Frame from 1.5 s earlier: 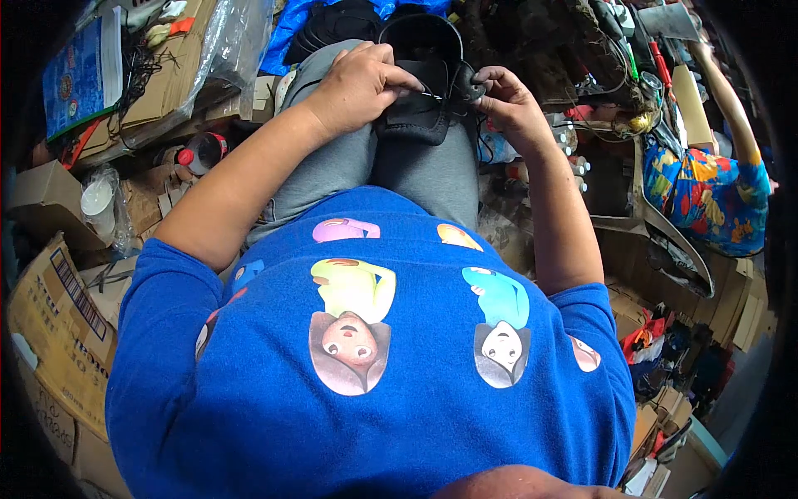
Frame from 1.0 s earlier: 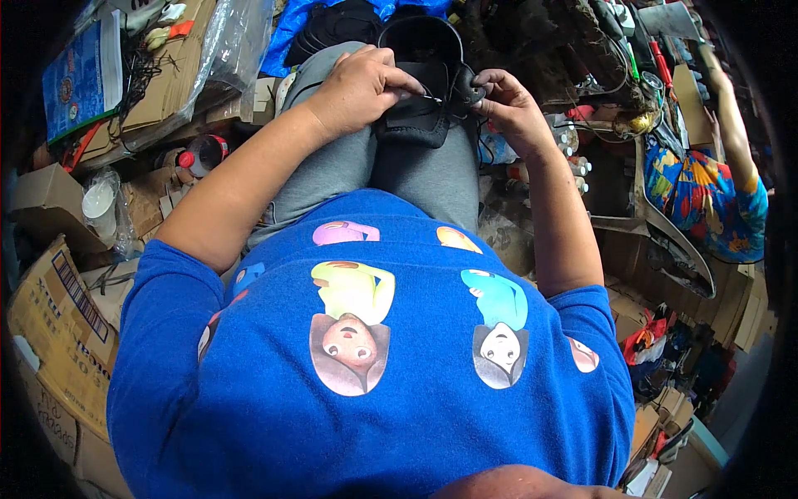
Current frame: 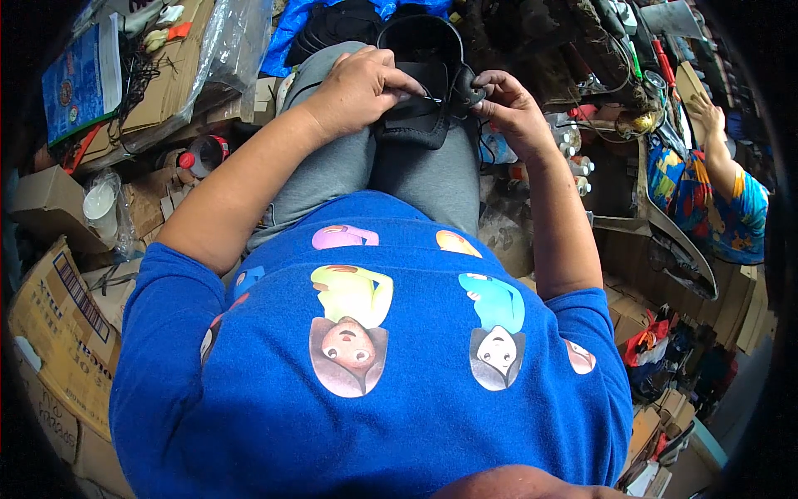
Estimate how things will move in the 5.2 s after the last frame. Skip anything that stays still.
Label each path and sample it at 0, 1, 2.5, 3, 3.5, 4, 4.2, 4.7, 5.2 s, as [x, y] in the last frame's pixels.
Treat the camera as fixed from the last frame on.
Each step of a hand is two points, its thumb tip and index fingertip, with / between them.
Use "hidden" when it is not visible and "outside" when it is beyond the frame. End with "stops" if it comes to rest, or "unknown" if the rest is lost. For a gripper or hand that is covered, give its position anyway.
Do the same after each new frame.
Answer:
needle with black thread: [431, 99] [431, 102] [449, 102] [423, 98] [423, 101] [441, 105] [439, 105] [452, 107] [462, 130]
left hand: [401, 96]/[418, 90] [403, 104]/[419, 96] [428, 107]/[424, 92] [402, 95]/[407, 87] [418, 56]/[424, 45] [420, 113]/[421, 91] [421, 113]/[424, 91] [396, 106]/[404, 94] [405, 104]/[412, 94]
right hand: [474, 106]/[473, 82] [476, 103]/[481, 84] [454, 114]/[452, 98] [452, 118]/[454, 107] [458, 111]/[454, 100] [451, 114]/[450, 104] [445, 115]/[447, 105] [469, 108]/[470, 106] [487, 148]/[486, 149]

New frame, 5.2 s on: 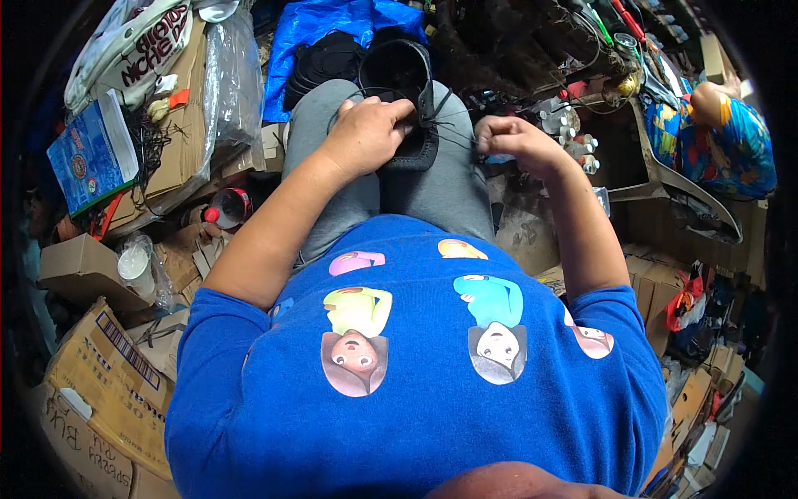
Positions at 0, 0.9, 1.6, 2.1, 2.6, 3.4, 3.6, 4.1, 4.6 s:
needle with black thread: [459, 140] [455, 114] [432, 117] [443, 116] [408, 126] [357, 128] [346, 133] [443, 120] [439, 125]
left hand: [402, 128]/[406, 117] [401, 132]/[410, 123] [390, 131]/[400, 128] [387, 129]/[394, 127] [355, 142]/[372, 135] [155, 147]/[163, 157] [287, 106]/[290, 95] [415, 115]/[418, 100] [418, 122]/[431, 108]
right hand: [486, 151]/[485, 153] [480, 109]/[480, 112] [458, 114]/[444, 110] [466, 111]/[459, 104] [475, 123]/[464, 119] [622, 122]/[616, 126] [555, 112]/[548, 101] [461, 123]/[452, 115] [461, 149]/[448, 133]

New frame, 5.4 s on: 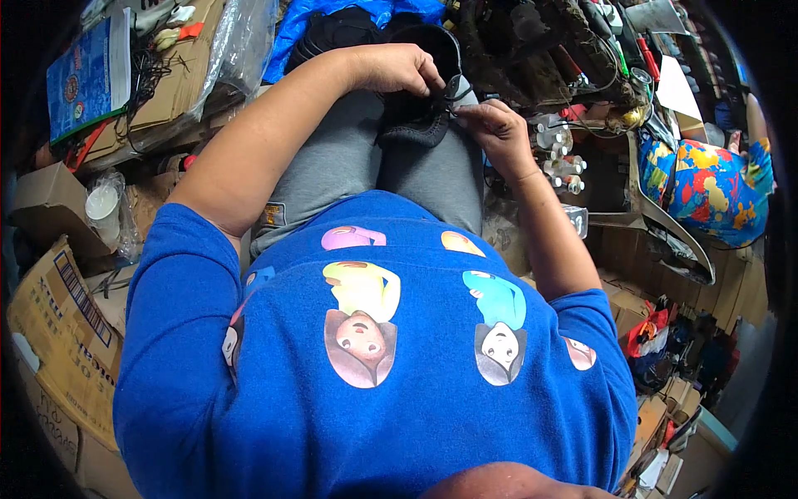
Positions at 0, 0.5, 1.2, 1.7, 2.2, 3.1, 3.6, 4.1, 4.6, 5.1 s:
needle with black thread: [449, 107] [452, 109] [403, 87] [446, 106] [449, 111] [472, 108] [455, 125] [446, 114] [496, 120] [374, 93]
left hand: [425, 97]/[436, 93] [435, 102]/[444, 97] [371, 13]/[387, 11] [432, 89]/[449, 71] [430, 103]/[448, 100] [360, 88]/[368, 71] [329, 10]/[325, 40] [422, 86]/[416, 47] [431, 103]/[427, 58] [252, 62]/[286, 50]
right hand: [464, 126]/[459, 112] [467, 127]/[459, 112] [464, 104]/[455, 111] [469, 125]/[458, 114] [469, 132]/[461, 122] [571, 125]/[549, 119] [474, 174]/[487, 185] [459, 109]/[460, 104] [505, 147]/[509, 160] [467, 129]/[457, 111]

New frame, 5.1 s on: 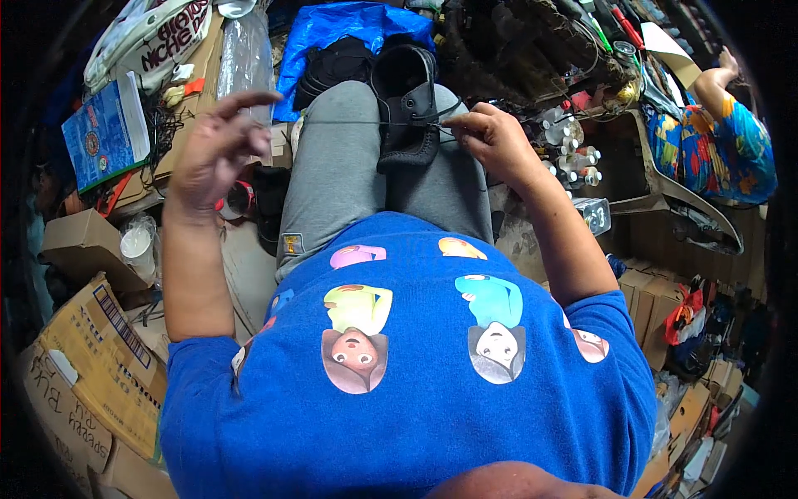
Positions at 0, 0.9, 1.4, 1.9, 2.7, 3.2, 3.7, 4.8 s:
black leather shoe upper: [407, 110] [406, 106] [406, 107] [409, 109] [406, 106] [405, 108] [406, 109] [409, 49]
needle with black thread: [362, 122] [329, 111] [415, 112] [425, 119] [429, 121] [445, 127] [458, 125] hidden
left hand: [245, 115]/[275, 98] [198, 64]/[209, 42] [385, 111]/[399, 103] [399, 116]/[412, 113] [416, 122]/[414, 110] [220, 88]/[225, 81] [242, 134]/[230, 133] [403, 24]/[403, 5]
right hand: [461, 139]/[449, 124] [463, 133]/[448, 117] [465, 130]/[448, 96] [465, 134]/[450, 97] [439, 124]/[447, 123] [557, 89]/[549, 85] [537, 142]/[544, 143] [523, 139]/[526, 119]

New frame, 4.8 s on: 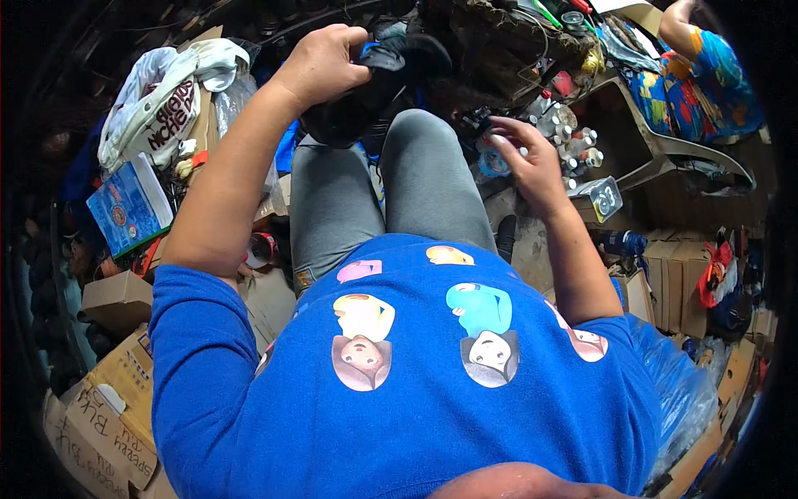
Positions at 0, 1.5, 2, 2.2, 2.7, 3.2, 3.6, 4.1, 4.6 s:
black leather shoe upper: [368, 90] [322, 190] [319, 189] [316, 189] [317, 191] [323, 188] [317, 157] stops
left hand: [356, 68]/[351, 52] [295, 167]/[298, 161] [302, 160]/[306, 159] [300, 159]/[305, 161] [300, 160]/[307, 160] [307, 160]/[309, 166] [308, 165]/[297, 146] [303, 175]/[292, 147] [303, 171]/[295, 155]
right hand: [495, 142]/[494, 122] [628, 83]/[615, 80] [343, 155]/[332, 147] [340, 160]/[333, 152] [339, 160]/[333, 152] [336, 161]/[333, 154] [341, 151]/[331, 138] [347, 156]/[333, 140] [332, 152]/[329, 146]

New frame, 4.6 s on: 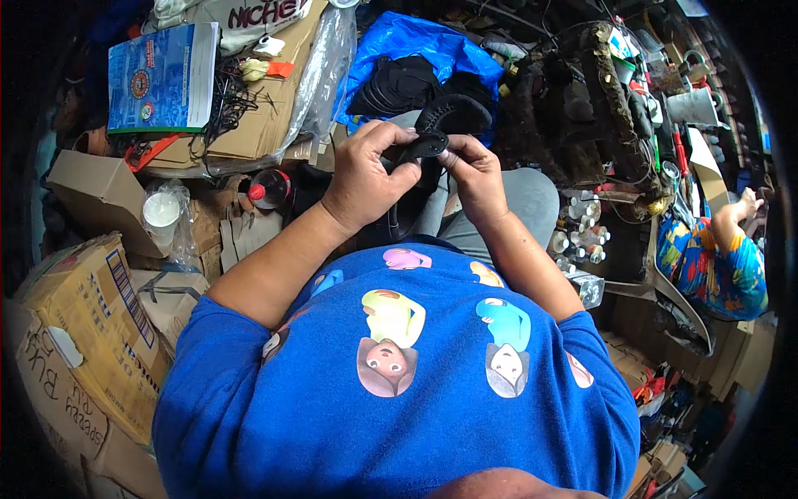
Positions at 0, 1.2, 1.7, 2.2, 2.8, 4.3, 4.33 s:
black leather shoe upper: [421, 155] [396, 150] [383, 138] [375, 134] [378, 141] [339, 137] [339, 137]
left hand: [407, 161]/[409, 139] [401, 128]/[429, 135] [410, 138]/[414, 109] [400, 141]/[393, 122] [401, 146]/[403, 141] [366, 145]/[371, 140] [363, 145]/[368, 140]
right hand: [436, 154]/[434, 146] [474, 160]/[470, 146] [438, 155]/[436, 153] [435, 162]/[431, 161] [462, 162]/[463, 151] [618, 173]/[607, 174] [631, 184]/[622, 187]

